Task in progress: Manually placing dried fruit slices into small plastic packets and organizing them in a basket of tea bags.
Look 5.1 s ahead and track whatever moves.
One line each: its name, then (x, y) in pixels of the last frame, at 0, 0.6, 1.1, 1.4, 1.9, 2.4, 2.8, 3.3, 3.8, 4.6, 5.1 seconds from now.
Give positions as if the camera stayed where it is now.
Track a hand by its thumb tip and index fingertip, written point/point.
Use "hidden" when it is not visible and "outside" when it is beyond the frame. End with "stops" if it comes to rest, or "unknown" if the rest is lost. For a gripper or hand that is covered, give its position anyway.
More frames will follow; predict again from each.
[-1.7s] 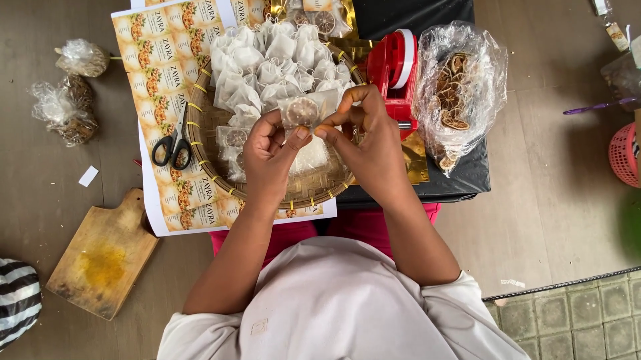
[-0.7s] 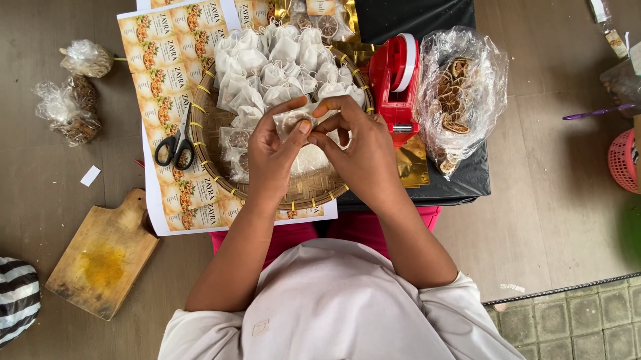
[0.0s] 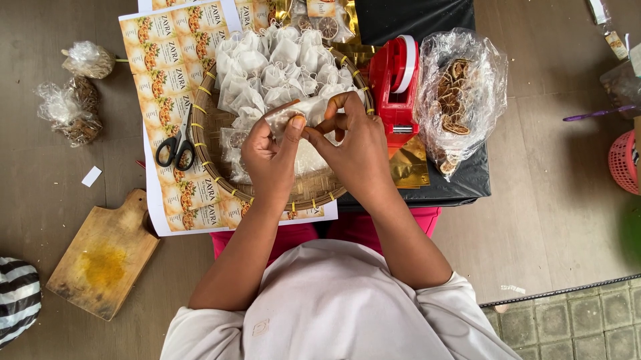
clear packet with tea bag and citrus slice: (297, 114) (290, 117) (297, 115) (300, 116) (301, 116) (301, 120) (302, 125) (302, 114) (318, 119) (310, 133) (304, 119)
left hand: (298, 121)/(296, 116) (294, 117)/(290, 121) (284, 114)/(294, 112) (290, 120)/(295, 115) (284, 121)/(294, 118) (290, 118)/(296, 116) (281, 117)/(288, 129) (292, 114)/(282, 101) (324, 136)/(312, 111) (286, 125)/(293, 132) (327, 146)/(321, 142)
right hand: (306, 134)/(330, 120) (303, 135)/(319, 112) (316, 118)/(318, 110) (316, 115)/(324, 109) (321, 108)/(325, 111) (318, 113)/(324, 114) (313, 116)/(319, 115) (324, 112)/(323, 110) (318, 113)/(315, 98) (335, 97)/(315, 93) (327, 110)/(331, 113)

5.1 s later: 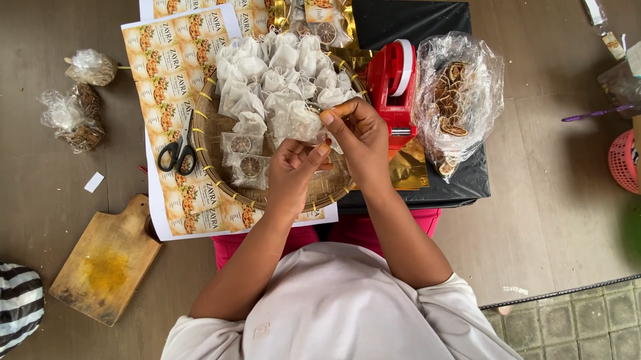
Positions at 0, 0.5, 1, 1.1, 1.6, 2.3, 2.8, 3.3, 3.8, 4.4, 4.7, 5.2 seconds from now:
clear packet with tea bag and citrus slice: (303, 122) (315, 127) (315, 138) (315, 137) (310, 133) (312, 132) (307, 131) (301, 120) (304, 132) (307, 122) (312, 115) (303, 112)
left hand: (326, 148)/(320, 145) (320, 150)/(310, 125) (296, 129)/(288, 137) (295, 128)/(287, 137) (283, 126)/(286, 134) (289, 127)/(293, 134) (280, 123)/(284, 131) (290, 125)/(295, 115) (280, 121)/(286, 128) (288, 127)/(287, 131) (303, 132)/(299, 132) (292, 131)/(287, 132)
right hand: (325, 113)/(329, 115) (337, 110)/(339, 118) (329, 119)/(333, 121) (329, 119)/(330, 119) (329, 126)/(330, 121) (329, 124)/(331, 123) (328, 122)/(328, 121) (330, 118)/(336, 100) (327, 122)/(329, 123) (326, 124)/(330, 117) (332, 118)/(336, 109) (325, 124)/(329, 108)

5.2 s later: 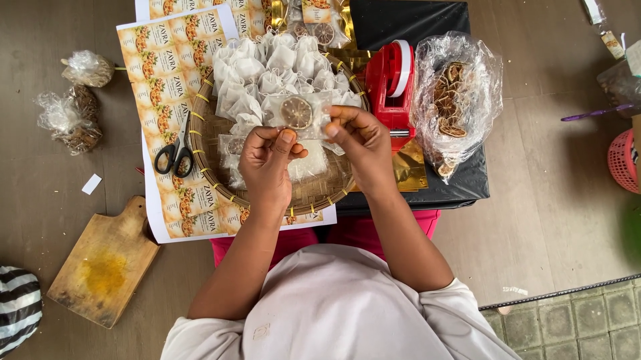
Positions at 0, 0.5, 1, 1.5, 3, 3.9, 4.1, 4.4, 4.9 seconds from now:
clear packet with tea bag and citrus slice: (299, 114) (304, 122) (305, 138) (308, 145) (304, 129) (299, 129) (294, 126) (293, 128) (294, 111)
left hand: (289, 133)/(284, 134) (284, 131)/(287, 120) (280, 132)/(282, 139) (296, 131)/(300, 134) (282, 130)/(280, 137) (272, 127)/(273, 134) (268, 126)/(270, 133) (264, 129)/(268, 135) (288, 127)/(295, 117)
right hand: (322, 126)/(326, 110) (333, 118)/(331, 123) (329, 118)/(327, 119) (322, 125)/(323, 127) (329, 120)/(328, 126) (326, 126)/(321, 131) (317, 134)/(319, 129) (318, 134)/(320, 133) (302, 143)/(303, 133)

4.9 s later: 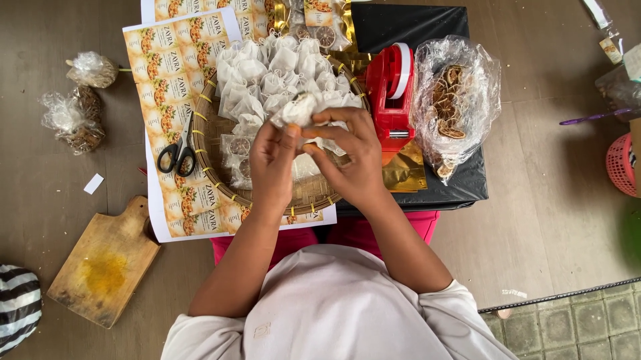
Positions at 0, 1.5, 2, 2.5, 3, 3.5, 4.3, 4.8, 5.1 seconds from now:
clear packet with tea bag and citrus slice: (297, 111) (310, 122) (295, 124) (279, 143) (258, 168) (239, 161) stops
clear packet with tea bag and citrus slice: (237, 146) (237, 146) (237, 146) (230, 143) (224, 129) (215, 127) (227, 126) stops
clear packet with tea bag and citrus slice: (242, 171) (242, 171) (242, 171) (244, 165) (241, 139) (232, 134) stops
frosted dotted plastic packet: hidden hidden (278, 128) (278, 128) (278, 128) (278, 128) (293, 122) (312, 99) (313, 107)
left hand: (291, 127)/(298, 118) (304, 133)/(298, 122) (247, 156)/(234, 126) (248, 175)/(233, 137) (251, 150)/(231, 117) (225, 125)/(227, 112) (289, 140)/(292, 116) (300, 147)/(300, 124) (277, 143)/(290, 120)
right hand: (304, 143)/(306, 133) (320, 132)/(322, 119) (307, 125)/(320, 102) (290, 150)/(301, 130) (269, 175)/(272, 155) (252, 170)/(248, 148) (310, 125)/(311, 124) (340, 96)/(341, 98) (347, 101)/(350, 103)

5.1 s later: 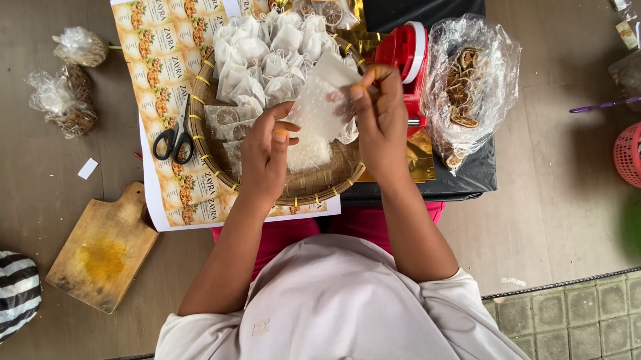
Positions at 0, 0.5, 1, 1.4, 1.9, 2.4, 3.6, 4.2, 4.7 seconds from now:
frosted dotted plastic packet: (324, 98) (314, 109) (297, 99) (271, 94) (281, 103) (299, 104) (310, 106) (292, 118) (300, 121)
white tea bag: (349, 131) (349, 131) (349, 131) (349, 131) (349, 119) (343, 96) (307, 113) (298, 131) (306, 138)
left hand: (281, 134)/(294, 107) (308, 119)/(308, 122) (287, 115)/(285, 115) (267, 114)/(260, 110) (284, 120)/(282, 118) (300, 120)/(296, 128) (310, 125)/(297, 95) (278, 115)/(281, 105) (304, 130)/(299, 98)
right hand: (357, 89)/(360, 91) (337, 102)/(353, 92) (332, 96)/(328, 82) (340, 123)/(360, 112) (344, 122)/(353, 113) (349, 103)/(358, 89) (314, 124)/(306, 97) (305, 124)/(301, 108) (310, 116)/(312, 117)

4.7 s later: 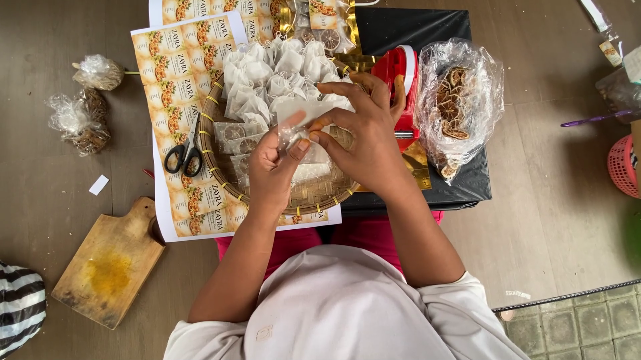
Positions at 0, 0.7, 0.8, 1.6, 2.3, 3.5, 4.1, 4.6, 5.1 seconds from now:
frosted dotted plastic packet: (302, 130) (309, 120) (306, 122) (309, 128) (308, 127) (318, 127) stops
white tea bag: (309, 148) (313, 139) (312, 136) (319, 141) (317, 140) (321, 140) (313, 143) (314, 145) (316, 147)
dried citrus slice: hidden hidden hidden hidden (458, 104) (346, 112) (325, 123) (318, 131) (316, 139)
left hand: (307, 142)/(302, 114) (307, 144)/(303, 128) (303, 146)/(299, 133) (308, 150)/(305, 144) (306, 150)/(303, 146) (315, 149)/(309, 134) (315, 146)/(307, 130) (315, 146)/(306, 124) (304, 143)/(306, 124)
right hand: (312, 129)/(313, 130) (333, 123)/(334, 111) (354, 114)/(358, 97) (445, 116)/(445, 103) (465, 105)/(461, 90) (351, 112)/(351, 103) (330, 117)/(331, 105) (322, 141)/(323, 119) (320, 135)/(319, 123)

